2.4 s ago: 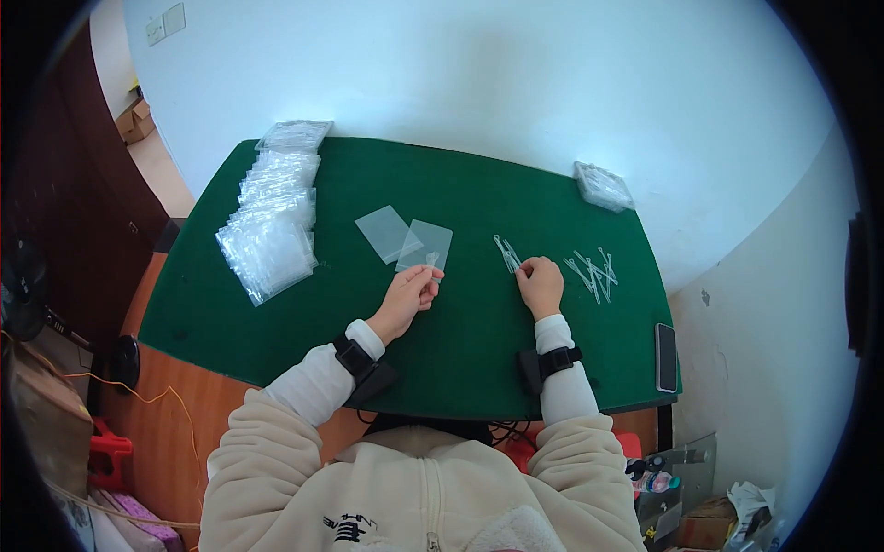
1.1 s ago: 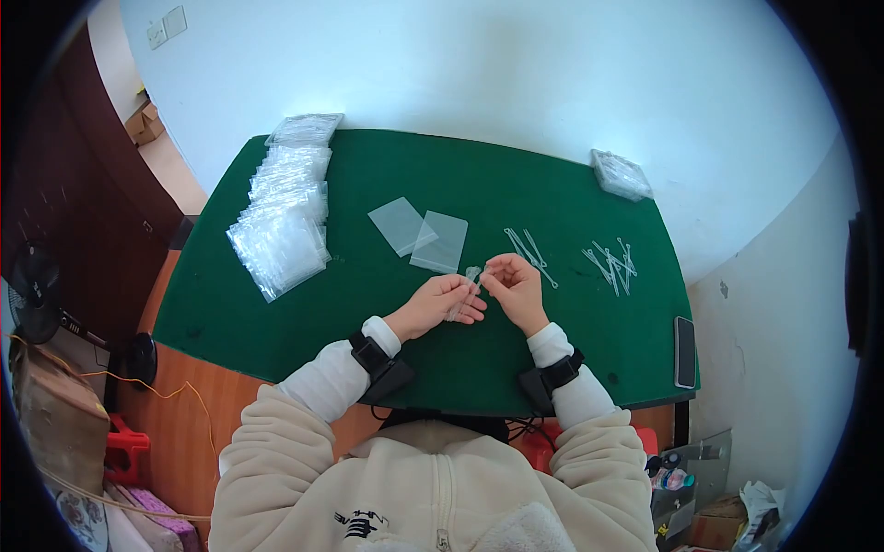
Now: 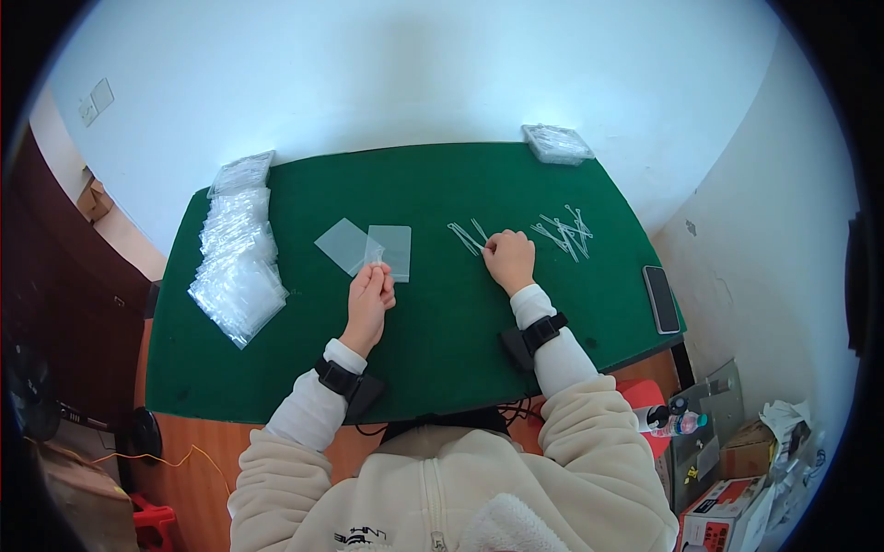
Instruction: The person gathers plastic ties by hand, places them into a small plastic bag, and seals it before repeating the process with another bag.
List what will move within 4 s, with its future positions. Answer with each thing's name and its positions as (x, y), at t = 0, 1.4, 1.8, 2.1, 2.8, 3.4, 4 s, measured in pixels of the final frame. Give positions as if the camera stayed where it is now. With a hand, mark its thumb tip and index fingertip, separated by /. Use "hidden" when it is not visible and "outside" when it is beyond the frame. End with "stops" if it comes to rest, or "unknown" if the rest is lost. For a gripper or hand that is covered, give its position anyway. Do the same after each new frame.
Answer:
bundle of clear plastic ties: (373, 264) (418, 298) (418, 301) (405, 280) (390, 271) (394, 276) (381, 269)
clear plastic tie: (478, 244) (425, 287) hidden hidden hidden hidden hidden
clear plastic tie: (468, 237) (468, 237) (468, 237) (468, 237) (468, 237) (462, 243) (444, 233)
left hand: (378, 266)/(388, 272) (419, 293)/(429, 300) (421, 293)/(432, 300) (411, 284)/(421, 288) (394, 273)/(405, 275) (397, 276)/(410, 280) (383, 268)/(396, 270)
right hand: (488, 248)/(491, 248) (430, 285)/(430, 260) (431, 286)/(423, 264) (448, 259)/(443, 248) (480, 247)/(483, 248) (485, 251)/(489, 251) (469, 250)/(468, 252)

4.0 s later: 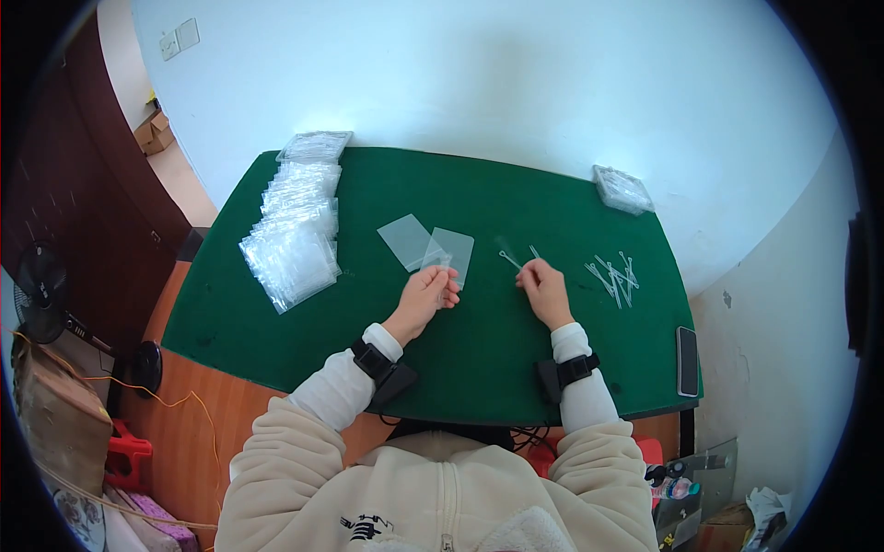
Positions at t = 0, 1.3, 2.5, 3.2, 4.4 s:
bundle of clear plastic ties: (442, 272) (472, 302) (446, 271) (463, 287) (430, 261)
clear plastic tie: (510, 253) (485, 291) hidden hidden hidden
clear plastic tie: (511, 261) (511, 261) (460, 286) hidden hidden
left hand: (444, 271)/(456, 276) (474, 303)/(483, 311) (446, 272)/(458, 276) (462, 285)/(475, 290) (430, 262)/(440, 265)
right hand: (526, 273)/(525, 275) (491, 295)/(491, 291) (472, 295)/(470, 303) (471, 296)/(464, 302) (553, 288)/(557, 289)

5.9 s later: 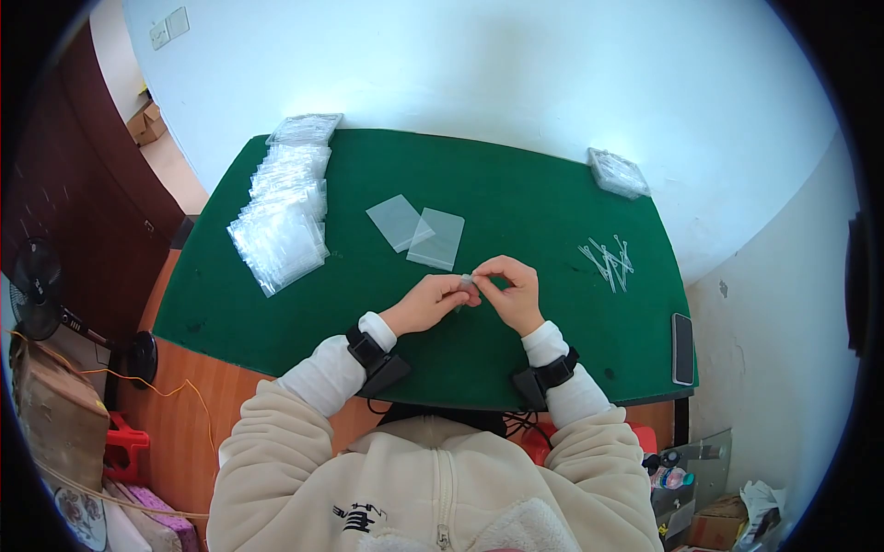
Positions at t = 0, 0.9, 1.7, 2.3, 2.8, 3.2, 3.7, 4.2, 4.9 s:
bundle of clear plastic ties: (463, 290) (405, 240) (417, 248) (427, 254) (453, 311) (453, 303) (448, 304) (434, 260) (435, 258)
small clear zip bag: (437, 239) (479, 276) (476, 276) (454, 287) (451, 351) (453, 325) (453, 317) (441, 263) (440, 256)
left hand: (468, 296)/(476, 297) (404, 232)/(412, 230) (417, 240)/(425, 237) (430, 249)/(438, 248) (461, 306)/(469, 311) (456, 288)/(460, 285) (458, 302)/(450, 293) (434, 252)/(428, 248) (417, 235)/(421, 241)
right hand: (480, 277)/(482, 273) (456, 305)/(460, 281) (450, 291)/(456, 237) (444, 276)/(460, 238) (451, 271)/(459, 281) (461, 268)/(475, 275) (462, 267)/(463, 273) (469, 257)/(462, 266) (473, 251)/(472, 267)

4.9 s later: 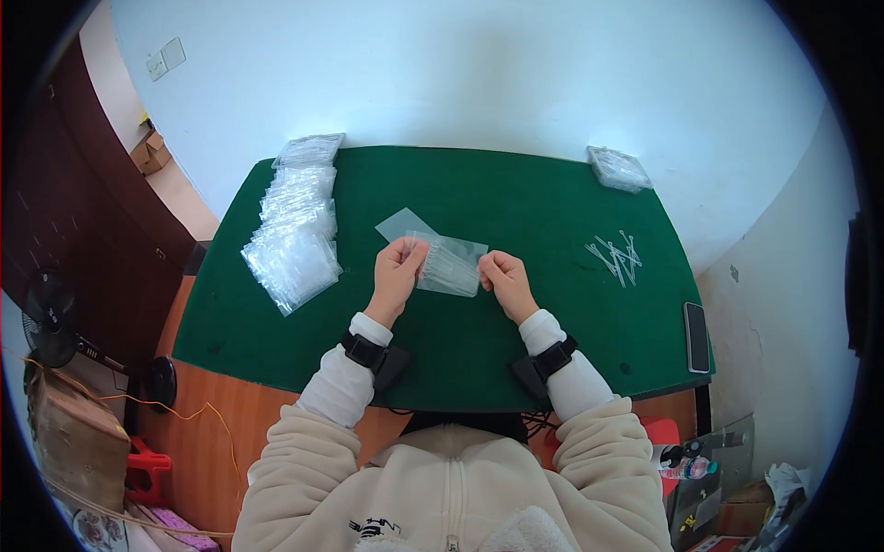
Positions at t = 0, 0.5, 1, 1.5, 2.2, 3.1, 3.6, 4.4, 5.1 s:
bundle of clear plastic ties: (445, 268) (442, 262) (439, 262) (447, 285) (458, 313) (469, 310) (466, 305) (474, 313) (478, 298)
small clear zip bag: (449, 265) (443, 260) (440, 262) (446, 278) (458, 307) (469, 306) (464, 301) (474, 307) (478, 294)
left hand: (425, 247)/(430, 252) (406, 238)/(419, 238) (424, 243)/(432, 234) (425, 246)/(428, 242) (458, 280)/(455, 282) (453, 278)/(450, 274) (446, 274)/(444, 273) (451, 279)/(449, 279) (443, 274)/(441, 276)
right hand: (481, 257)/(481, 274) (488, 253)/(485, 268) (468, 276)/(474, 272) (465, 282)/(466, 288) (470, 271)/(471, 274) (465, 277)/(467, 272) (477, 268)/(480, 268) (466, 277)/(467, 275) (489, 255)/(486, 261)

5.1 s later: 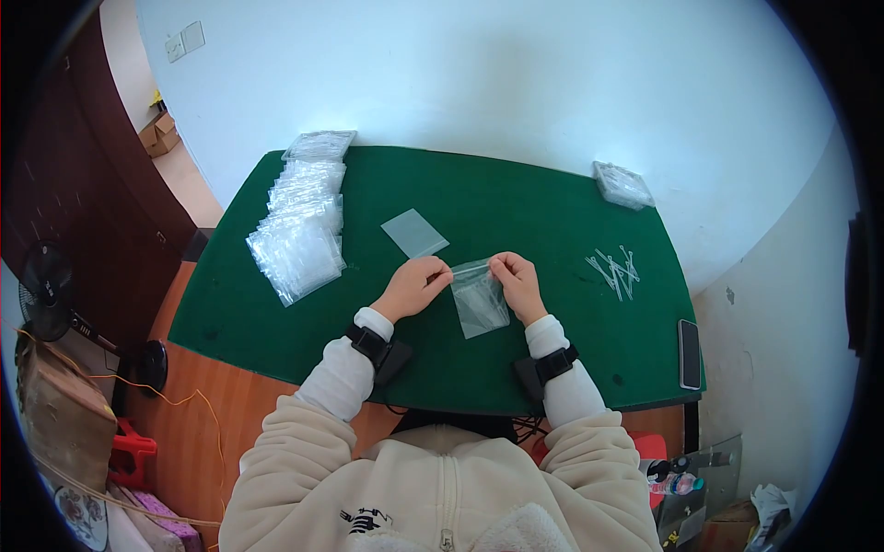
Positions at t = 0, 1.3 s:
right hand: (493, 261)/(490, 267) (475, 277)/(475, 281)

